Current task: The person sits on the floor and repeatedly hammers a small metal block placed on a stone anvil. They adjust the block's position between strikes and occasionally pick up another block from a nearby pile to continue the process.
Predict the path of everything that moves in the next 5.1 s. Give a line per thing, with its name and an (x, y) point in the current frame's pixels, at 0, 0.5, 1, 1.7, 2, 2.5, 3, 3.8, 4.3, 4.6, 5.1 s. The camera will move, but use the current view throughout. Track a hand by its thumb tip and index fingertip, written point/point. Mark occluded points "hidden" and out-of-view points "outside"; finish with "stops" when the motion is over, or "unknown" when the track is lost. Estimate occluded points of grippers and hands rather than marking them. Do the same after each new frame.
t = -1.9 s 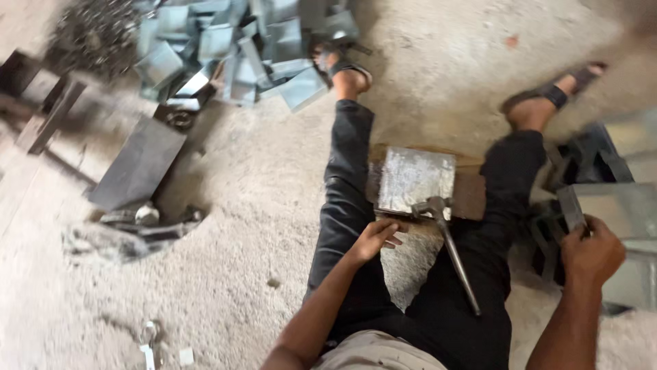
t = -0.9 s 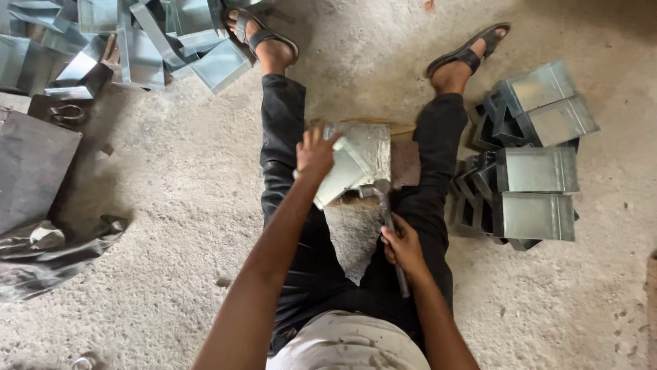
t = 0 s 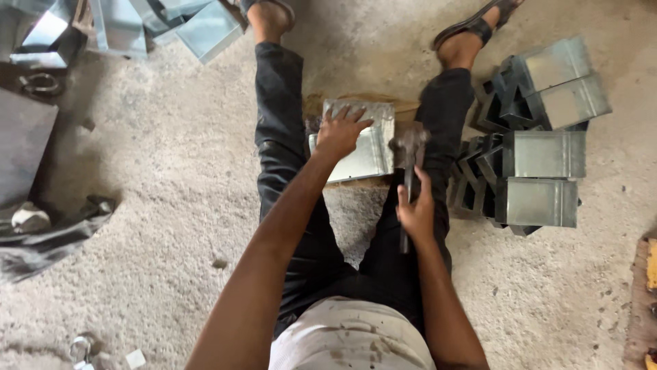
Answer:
ball-peen hammer: (409, 173) (454, 164) (430, 181) (397, 142) (384, 134) (434, 132) (422, 155) (400, 154) (403, 171) (409, 175) (413, 185)
folded sheet-metal box: (351, 152) (343, 147) (343, 148) (390, 130) (387, 128) (341, 145) (349, 148) (359, 120) (364, 131) (365, 120) (360, 126)
left hand: (353, 134)/(372, 121) (367, 138)/(367, 132) (361, 135)/(365, 124) (363, 137)/(357, 113) (361, 139)/(356, 114) (368, 131)/(369, 122) (367, 124)/(367, 118) (375, 156)/(374, 136) (377, 152)/(383, 125) (386, 144)/(379, 135) (391, 139)/(378, 137)
right hand: (399, 188)/(412, 169) (441, 198)/(461, 175) (419, 203)/(432, 180) (389, 188)/(397, 156) (383, 176)/(390, 149) (426, 183)/(441, 156) (421, 173)/(431, 160) (401, 181)/(414, 160) (406, 203)/(420, 178) (410, 207)/(421, 186) (406, 195)/(423, 179)

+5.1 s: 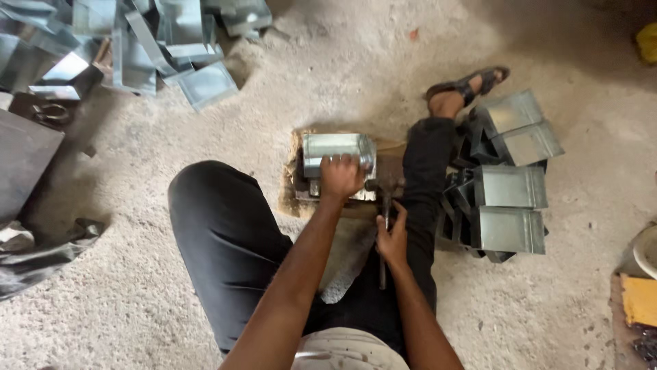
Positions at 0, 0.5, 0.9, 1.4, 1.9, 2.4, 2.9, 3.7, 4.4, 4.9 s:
ball-peen hammer: (385, 211) (411, 190) (387, 211) (409, 171) (365, 170) (384, 193) (385, 164) (381, 192) (381, 199) (376, 170)
folded sheet-metal box: (337, 154) (339, 166) (339, 156) (364, 140) (364, 141) (327, 162) (336, 163) (343, 155) (335, 169) (336, 171)
left hand: (364, 165)/(353, 164) (366, 145)/(352, 161) (356, 134)/(352, 153) (336, 140)/(345, 154) (335, 142)/(344, 158) (354, 151)/(349, 140) (366, 172)/(343, 133) (354, 158)/(360, 158) (339, 157)/(352, 137) (338, 156)/(358, 142)
right hand: (378, 216)/(393, 202) (398, 208)/(416, 186) (381, 221)/(392, 202) (395, 195)/(406, 182) (369, 193)/(373, 174) (376, 205)/(389, 185) (382, 181)/(391, 157) (373, 206)/(389, 188) (373, 210)/(389, 195) (373, 178)/(380, 164)

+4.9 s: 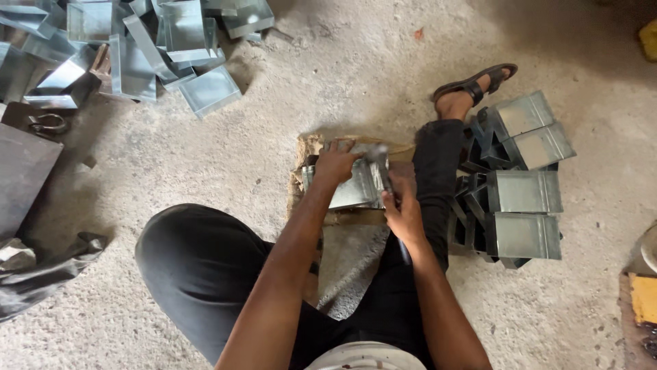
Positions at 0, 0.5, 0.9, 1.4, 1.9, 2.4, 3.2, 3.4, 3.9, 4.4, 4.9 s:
ball-peen hammer: (387, 185) (402, 218) (447, 168) (407, 183) (404, 169) (374, 149) (498, 161) (412, 168) (387, 212) (403, 220) (393, 199)
folded sheet-metal box: (342, 183) (346, 164) (346, 166) (342, 170) (382, 158) (389, 157) (353, 166) (348, 169) (334, 182) (338, 153) (339, 152)
left hand: (345, 168)/(364, 153) (364, 166)/(366, 148) (368, 160)/(366, 152) (364, 161)/(362, 153) (367, 164)/(360, 145) (366, 169)/(348, 148) (330, 169)/(334, 146) (325, 166)/(328, 143) (357, 168)/(336, 147) (355, 185)/(353, 177) (356, 181)/(353, 174)
right hand: (384, 194)/(391, 178) (393, 230)/(404, 216) (430, 189)/(448, 178) (410, 187)/(421, 172) (413, 207)/(431, 179) (384, 178)/(395, 158) (468, 205)/(500, 197) (405, 194)/(420, 184) (380, 228)/(392, 212) (391, 233)/(401, 219) (388, 215)/(394, 200)

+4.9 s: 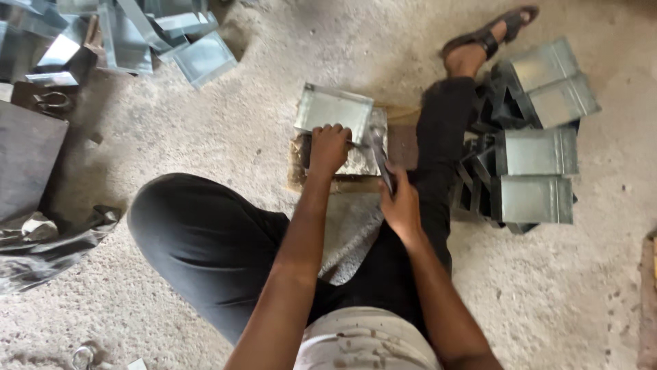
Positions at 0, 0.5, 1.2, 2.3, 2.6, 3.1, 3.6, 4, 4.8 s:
ball-peen hammer: (383, 164) (427, 157) (410, 175) (386, 181) (383, 182) (405, 189) (405, 189) (391, 174) (399, 197)
folded sheet-metal box: (334, 114) (334, 140) (335, 141) (353, 132) (288, 95) hidden hidden hidden hidden
folded sheet-metal box: (539, 152) (539, 152) (539, 152) (539, 152) (539, 152) (539, 152) (527, 137) (337, 158) (329, 155)
left hand: (353, 144)/(349, 138) (363, 116)/(355, 121) (364, 121)/(356, 124) (324, 127)/(324, 111) (259, 92)/(243, 84) (292, 92)/(288, 84) (319, 85)/(325, 81) (332, 125)/(319, 101) (338, 125)/(337, 121)
right hand: (382, 181)/(389, 164) (426, 193)/(438, 179) (408, 195)/(418, 181) (387, 197)/(392, 180) (390, 198)/(392, 187) (508, 184)/(554, 172) (488, 148)/(494, 141) (378, 170)/(378, 159) (394, 206)/(398, 188)

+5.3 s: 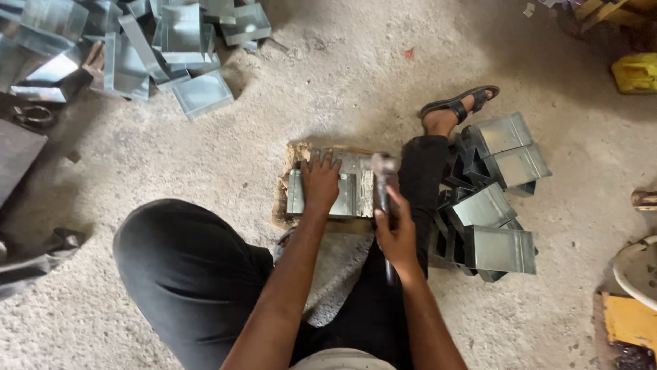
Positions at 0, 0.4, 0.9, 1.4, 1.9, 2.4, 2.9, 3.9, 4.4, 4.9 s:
ball-peen hammer: (383, 193) (378, 221) (380, 233) (405, 189) (428, 187) (366, 177) (389, 182) (399, 248) (396, 256) (395, 248)
folded sheet-metal box: (322, 193) (326, 194) (337, 181) (337, 181) (381, 168) (375, 171) (375, 171) (373, 174) (350, 172) (339, 193)
left hand: (331, 176)/(338, 159) (337, 170)/(342, 158) (350, 172)/(357, 163) (350, 172)/(355, 167) (358, 176)/(354, 156) (354, 179)/(351, 158) (356, 177)/(352, 162) (349, 181)/(352, 159) (346, 168)/(359, 152) (347, 182)/(347, 174)
right hand: (377, 214)/(388, 190) (369, 232)/(386, 216) (371, 244)/(383, 227) (397, 202)/(411, 181) (423, 235)/(443, 198) (374, 201)/(376, 172) (391, 214)/(398, 190) (392, 263)/(400, 244) (388, 267)/(397, 250) (386, 259)/(396, 244)

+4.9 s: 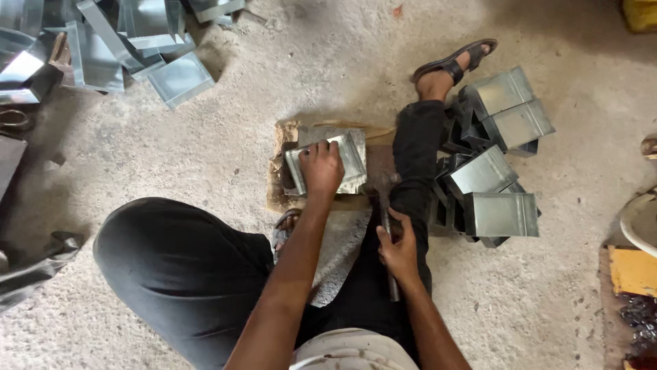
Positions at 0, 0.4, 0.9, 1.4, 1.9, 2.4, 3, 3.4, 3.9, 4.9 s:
ball-peen hammer: (386, 214) (388, 202) (419, 194) (378, 217) (344, 191) (344, 180) (371, 209) (378, 196) (370, 190) (365, 222)
folded sheet-metal box: (325, 164) (317, 171) (311, 175) (350, 146) (337, 146) (333, 141) (312, 161) (318, 177) (319, 175) (318, 155)
left hand: (333, 152)/(331, 143) (350, 185)/(345, 184) (342, 155)/(329, 161) (320, 145)/(325, 158) (304, 153)/(314, 163) (304, 152)/(312, 161) (340, 169)/(337, 163) (310, 164)/(299, 137) (301, 167)/(297, 144) (285, 146)/(290, 108)
right hand: (378, 226)/(387, 210) (379, 224)/(391, 207) (398, 227)/(425, 210) (371, 245)/(388, 217) (357, 219)/(362, 200) (352, 216)/(354, 201) (365, 224)/(373, 204) (373, 223)/(386, 198) (370, 213)/(377, 197) (359, 239)/(367, 230)

